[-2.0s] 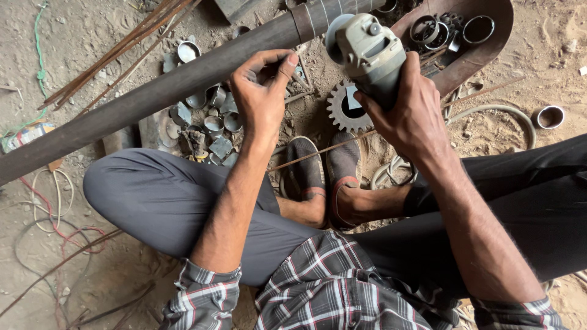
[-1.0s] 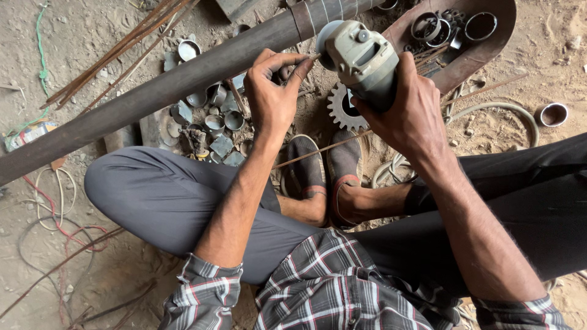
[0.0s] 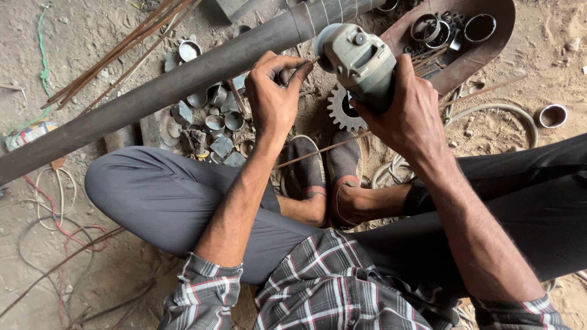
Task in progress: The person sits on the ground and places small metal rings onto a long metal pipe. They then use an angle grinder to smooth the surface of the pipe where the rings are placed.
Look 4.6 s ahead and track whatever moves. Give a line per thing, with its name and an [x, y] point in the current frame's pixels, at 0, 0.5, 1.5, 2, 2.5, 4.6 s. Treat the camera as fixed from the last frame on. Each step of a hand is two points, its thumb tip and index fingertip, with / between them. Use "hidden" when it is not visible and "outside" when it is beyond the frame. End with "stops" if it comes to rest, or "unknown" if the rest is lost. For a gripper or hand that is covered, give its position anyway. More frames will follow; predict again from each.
angle grinder: [361, 68] [360, 69] [359, 68] [359, 69] [358, 69] outside
left hand: [312, 67]/[303, 66] [310, 67]/[302, 65] [308, 68]/[300, 65] [307, 68]/[298, 63] [307, 68]/[295, 60] [316, 54]/[310, 53]
right hand: [356, 101]/[390, 74] [355, 101]/[389, 74] [355, 102]/[390, 75] [356, 102]/[390, 74] [356, 101]/[390, 74] outside

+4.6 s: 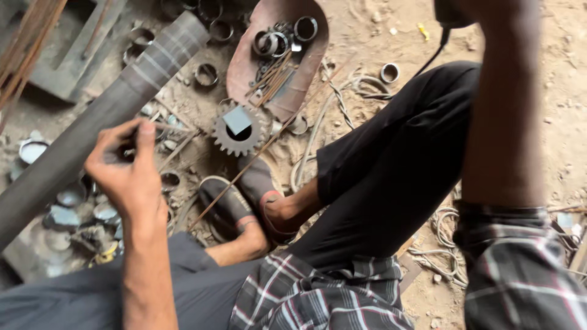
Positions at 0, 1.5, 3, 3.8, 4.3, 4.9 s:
angle grinder: [451, 11] [429, 97] [432, 87] [438, 89] [421, 58] [368, 45]
small thin pale stick: [153, 118] [192, 143] [212, 164] [213, 169] [202, 159] [185, 135]
left hand: [149, 120]/[144, 121] [187, 150]/[184, 151] [207, 169]/[203, 168] [206, 173]/[203, 170] [194, 166]/[191, 161] [191, 144]/[185, 140]
right hand: [390, 12]/outside [419, 102]/[441, 98] [434, 101]/[451, 95] [428, 111]/[451, 102] [403, 103]/[420, 97] [316, 76]/[316, 39]

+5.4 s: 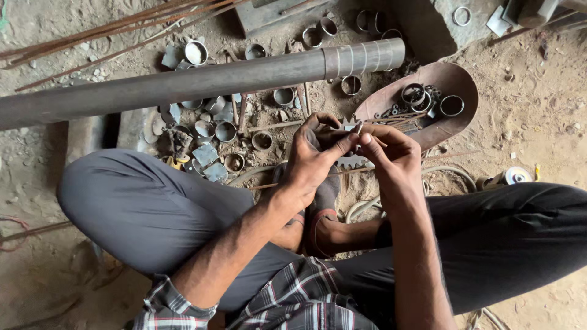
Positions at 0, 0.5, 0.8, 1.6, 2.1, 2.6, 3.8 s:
small thin pale stick: [359, 128] [356, 63] [354, 22] [419, 95] [420, 95] [347, 47] hidden
long dark metal pipe: [183, 86] [183, 86] [183, 86] [210, 75] [210, 77] [184, 80] [177, 81]
left hand: [353, 143]/[339, 132] [317, 110]/[312, 79] [286, 87]/[273, 51] [335, 74]/[333, 38] [326, 76]/outside [199, 97]/[189, 72] [222, 86]/[206, 47]
right hand: [364, 138]/[359, 131] [392, 66]/[394, 55] [360, 22]/[354, 16] [425, 100]/[426, 92] [427, 101]/[429, 93] [354, 49]/[352, 48] [335, 25]/[333, 31]

